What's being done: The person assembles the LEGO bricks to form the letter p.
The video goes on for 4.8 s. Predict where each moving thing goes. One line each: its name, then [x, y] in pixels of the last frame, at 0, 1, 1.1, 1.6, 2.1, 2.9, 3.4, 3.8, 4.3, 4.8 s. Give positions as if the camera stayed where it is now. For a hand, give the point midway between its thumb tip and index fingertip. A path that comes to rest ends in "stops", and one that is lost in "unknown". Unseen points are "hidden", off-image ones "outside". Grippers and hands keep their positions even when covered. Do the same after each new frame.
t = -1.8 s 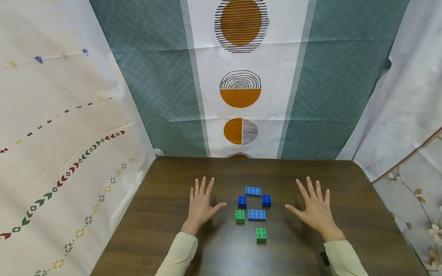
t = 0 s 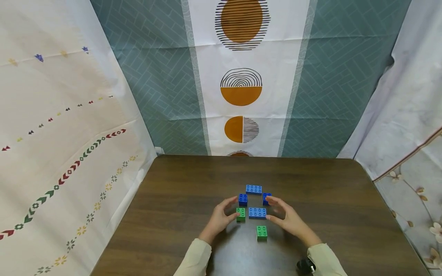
green square LEGO brick: [262, 233] [262, 233] [262, 233] [261, 232] [262, 232] [258, 226] [255, 224] stops
right hand: [265, 207] [259, 227] [259, 228] [261, 232] [262, 231] [259, 225] [255, 223] stops

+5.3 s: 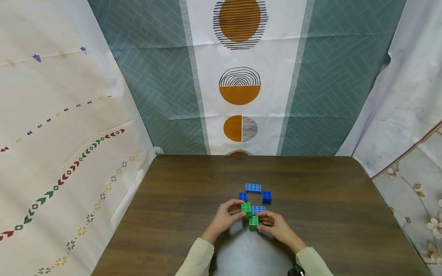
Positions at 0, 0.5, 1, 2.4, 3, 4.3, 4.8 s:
green square LEGO brick: [247, 209] [251, 215] [252, 217] stops
left hand: [243, 209] [247, 215] [249, 216] stops
right hand: [255, 222] [254, 222] [255, 221] [256, 222] [255, 222] [256, 222] [262, 214]

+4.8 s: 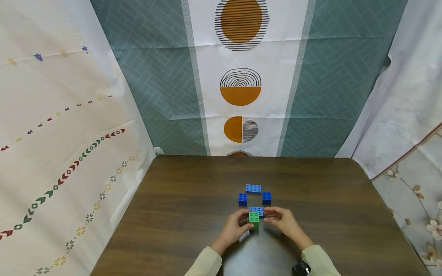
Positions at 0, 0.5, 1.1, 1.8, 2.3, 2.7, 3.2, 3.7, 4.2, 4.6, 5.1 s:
right hand: [262, 215] [262, 210] [258, 213] [261, 212] [265, 209] [265, 206] [263, 209] [261, 214] [259, 216] stops

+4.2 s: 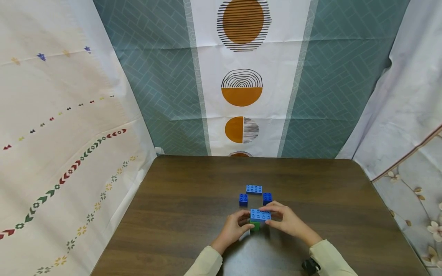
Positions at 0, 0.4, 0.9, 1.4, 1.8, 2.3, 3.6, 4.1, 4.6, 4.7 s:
right hand: [260, 216] [258, 216] [257, 216] [257, 216] [256, 217] [253, 216] [253, 217] [254, 214] [258, 198] [258, 196]

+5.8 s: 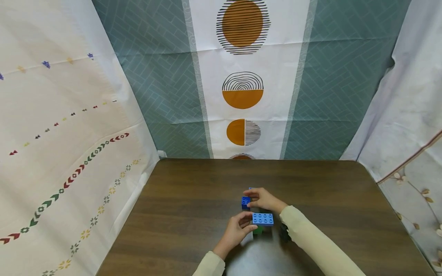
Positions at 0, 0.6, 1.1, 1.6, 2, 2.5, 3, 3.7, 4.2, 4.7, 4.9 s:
dark blue square LEGO brick: [246, 202] [246, 202] [247, 199] [251, 197] [257, 198] [261, 200] [262, 207] [259, 214] stops
right hand: [243, 200] [244, 202] [245, 199] [248, 197] [253, 196] [258, 198] [259, 205] [257, 213] stops

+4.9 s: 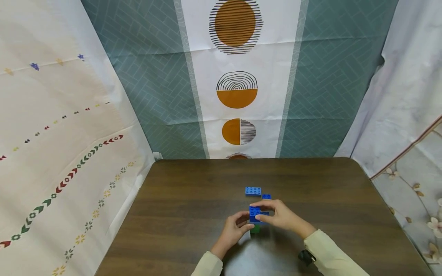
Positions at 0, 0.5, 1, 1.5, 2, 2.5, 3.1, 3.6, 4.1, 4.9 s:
right hand: [251, 212] [251, 212] [251, 213] [251, 213] [254, 203] [265, 190] [265, 198] [265, 199] [265, 196] [268, 197]

